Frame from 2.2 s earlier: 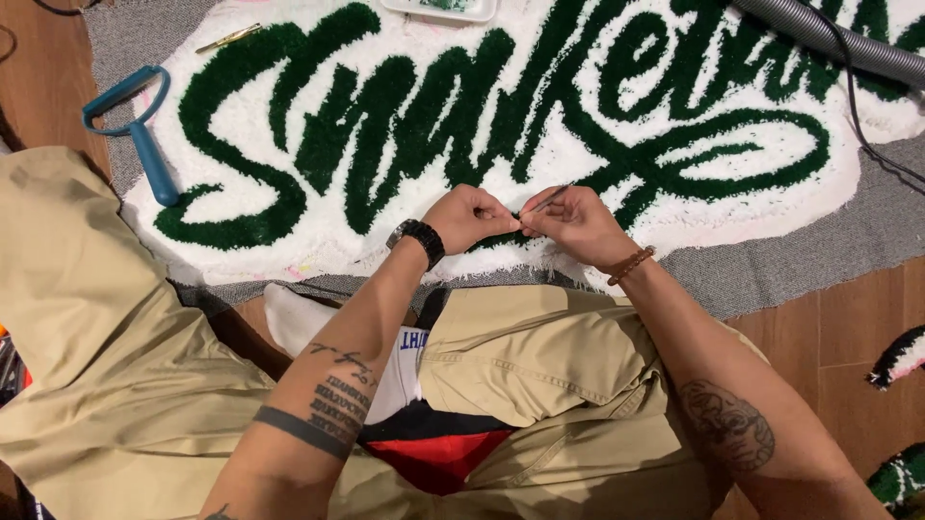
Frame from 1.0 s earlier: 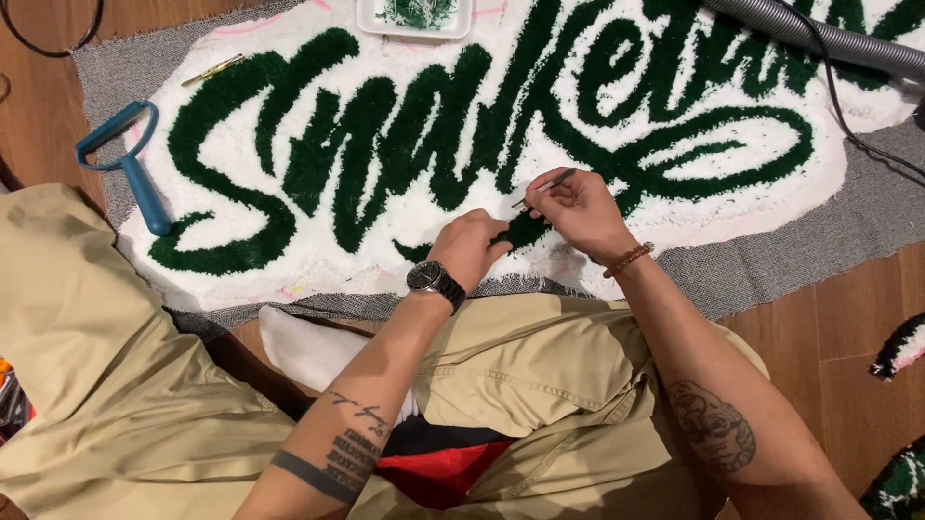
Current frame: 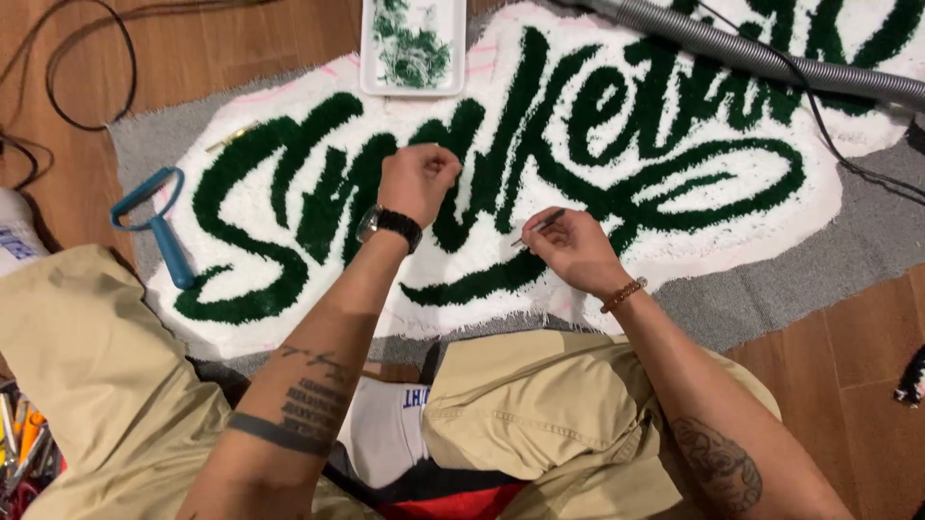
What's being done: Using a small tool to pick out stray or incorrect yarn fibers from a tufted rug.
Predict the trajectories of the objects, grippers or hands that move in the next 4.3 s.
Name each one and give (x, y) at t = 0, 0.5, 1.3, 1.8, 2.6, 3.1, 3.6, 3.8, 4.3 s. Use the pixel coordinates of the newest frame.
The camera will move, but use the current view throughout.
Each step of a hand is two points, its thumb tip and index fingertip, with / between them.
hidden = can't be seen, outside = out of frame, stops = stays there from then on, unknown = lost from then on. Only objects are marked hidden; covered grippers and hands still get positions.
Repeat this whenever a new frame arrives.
metal tweezers: (539, 227) (544, 227) (552, 259) (557, 265) (536, 274) (527, 276) (552, 253) (536, 267) (526, 272)
left hand: (452, 167)/(456, 168) (436, 83)/(441, 58) (501, 273)/(506, 262) (501, 265)/(499, 261) (509, 280)/(500, 261) stops
right hand: (530, 238)/(523, 231) (535, 239)/(527, 234) (549, 271)/(542, 258) (549, 277)/(539, 265) (532, 281)/(522, 277) (526, 284)/(515, 280) (546, 261)/(535, 254) (535, 277)/(521, 272) (526, 279)/(514, 276)

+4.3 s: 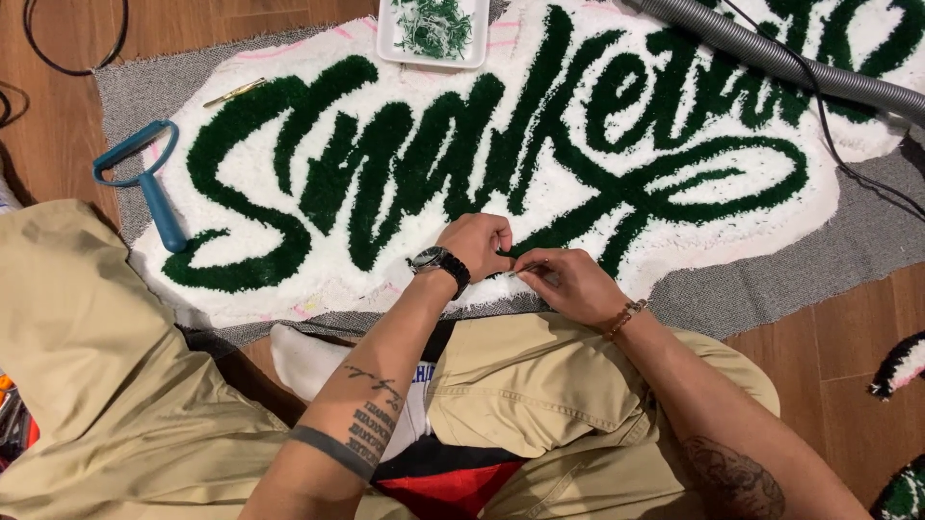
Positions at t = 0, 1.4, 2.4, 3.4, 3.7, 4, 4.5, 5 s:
metal tweezers: (530, 267) (529, 266) (528, 260) (549, 237) (547, 256) (541, 260) stops
left hand: (510, 268)/(500, 254) (512, 267)/(499, 253) (509, 265)/(499, 253) (506, 260)/(503, 260) (515, 262)/(514, 231) stops
right hand: (531, 274)/(517, 271) (528, 276)/(514, 273) (526, 270)/(513, 265) (536, 255)/(530, 246) (543, 272)/(536, 267) (538, 272)/(529, 268) (541, 263)/(533, 258) (533, 266)/(530, 263)

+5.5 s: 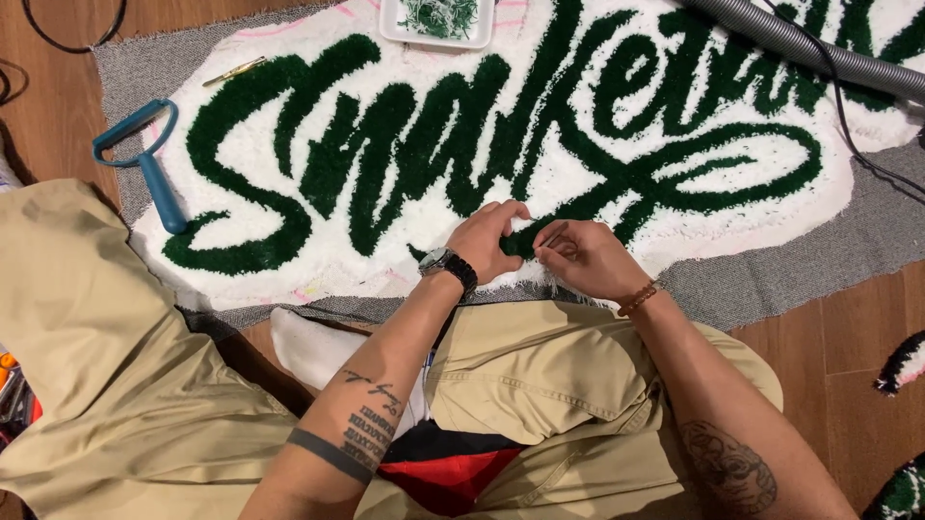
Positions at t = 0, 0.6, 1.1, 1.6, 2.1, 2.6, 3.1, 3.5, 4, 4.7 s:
metal tweezers: (551, 240) (559, 225) (554, 239) (555, 240) (552, 243) (561, 227) (629, 178) (647, 171) (653, 170) (646, 175)
left hand: (516, 262)/(523, 219) (517, 262)/(522, 219) (519, 266)/(523, 227) (519, 237)/(521, 241) (520, 252)/(519, 238) (517, 257)/(519, 238) (517, 258)/(520, 247) (514, 221)/(520, 221) (524, 222)/(529, 221) (429, 6)/(450, 6)
right hand: (544, 255)/(538, 248) (545, 241)/(540, 236) (544, 251)/(538, 241) (548, 257)/(541, 250) (547, 254)/(541, 250) (548, 243)/(541, 239) (609, 180)/(607, 177) (628, 168)/(625, 165) (632, 164)/(629, 159) (620, 172)/(620, 166)

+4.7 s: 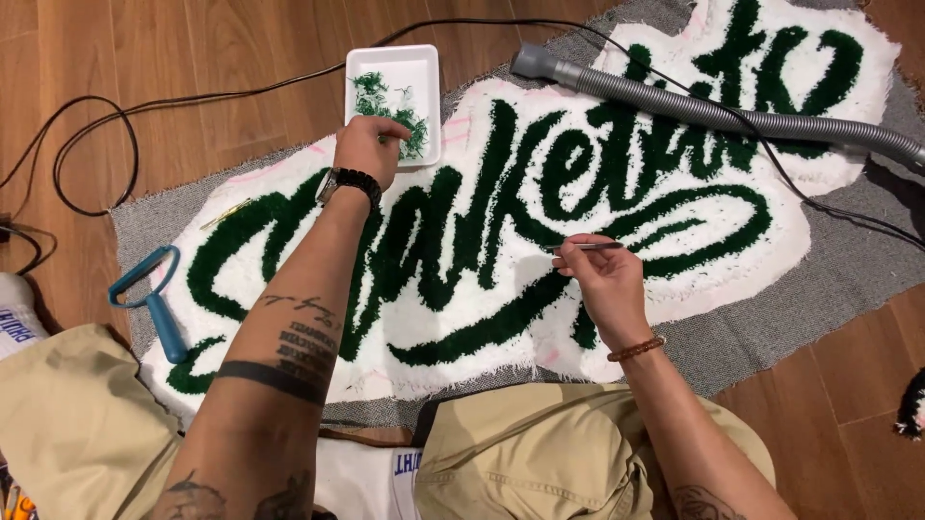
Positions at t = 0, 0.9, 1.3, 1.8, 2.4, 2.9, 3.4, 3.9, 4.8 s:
metal tweezers: (590, 247) (539, 329) (534, 323) (539, 304) (525, 323) stops
left hand: (389, 138)/(407, 135) (502, 335)/(494, 317) (502, 330)/(495, 316) (501, 326)/(494, 316) (501, 332)/(494, 314) (500, 337)/(497, 312) stops
right hand: (565, 248)/(566, 242) (536, 341)/(523, 335) (531, 330)/(520, 327) (533, 317)/(522, 314) (525, 331)/(514, 328) stops

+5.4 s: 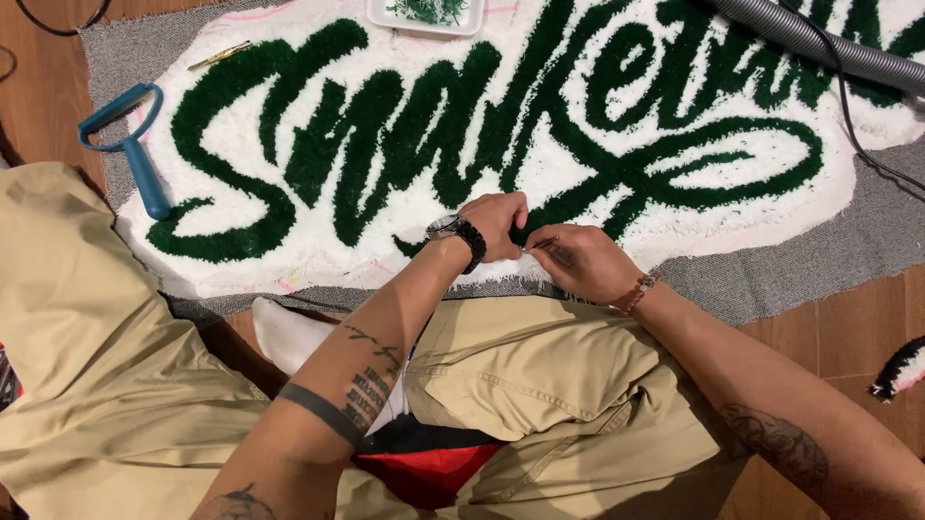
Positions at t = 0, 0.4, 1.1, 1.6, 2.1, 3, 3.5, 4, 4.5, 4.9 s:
metal tweezers: (541, 244) (540, 243) (540, 242) (554, 229) (544, 243) (546, 236) (542, 238) (543, 240) (542, 234) (558, 221)
left hand: (514, 255)/(516, 227) (514, 253)/(517, 227) (514, 253)/(517, 227) (515, 250)/(517, 226) (521, 244)/(519, 226) stops

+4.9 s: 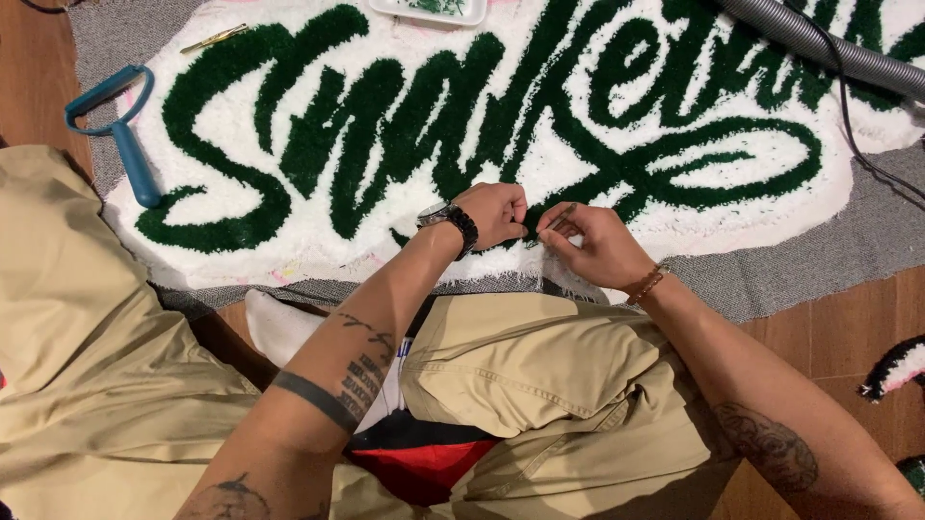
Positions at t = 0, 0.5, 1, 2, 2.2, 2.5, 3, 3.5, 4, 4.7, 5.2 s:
metal tweezers: (558, 218) (571, 200) (574, 199) (591, 198) (615, 186) (604, 185) (585, 221) (578, 217) (582, 209) (577, 208) (597, 190)
white plastic tray of yarn scraps: (426, 7) (426, 7) (426, 7) outside outside stops
left hand: (520, 235)/(514, 224) (524, 252)/(530, 239) (467, 108)/(468, 117) (369, 24)/(362, 17) (374, 17)/(353, 17) (388, 18)/(356, 11) (535, 207)/(523, 204) (540, 216)/(531, 211) (540, 213)/(530, 209) stops
right hand: (547, 235)/(541, 230) (555, 216)/(554, 207) (559, 211)/(554, 203) (577, 205)/(571, 200) (597, 195)/(591, 187) (590, 198)/(582, 186) (581, 234)/(570, 224) (574, 228)/(564, 220) (577, 224)/(568, 212) (573, 224)/(560, 214) (583, 201)/(576, 196)

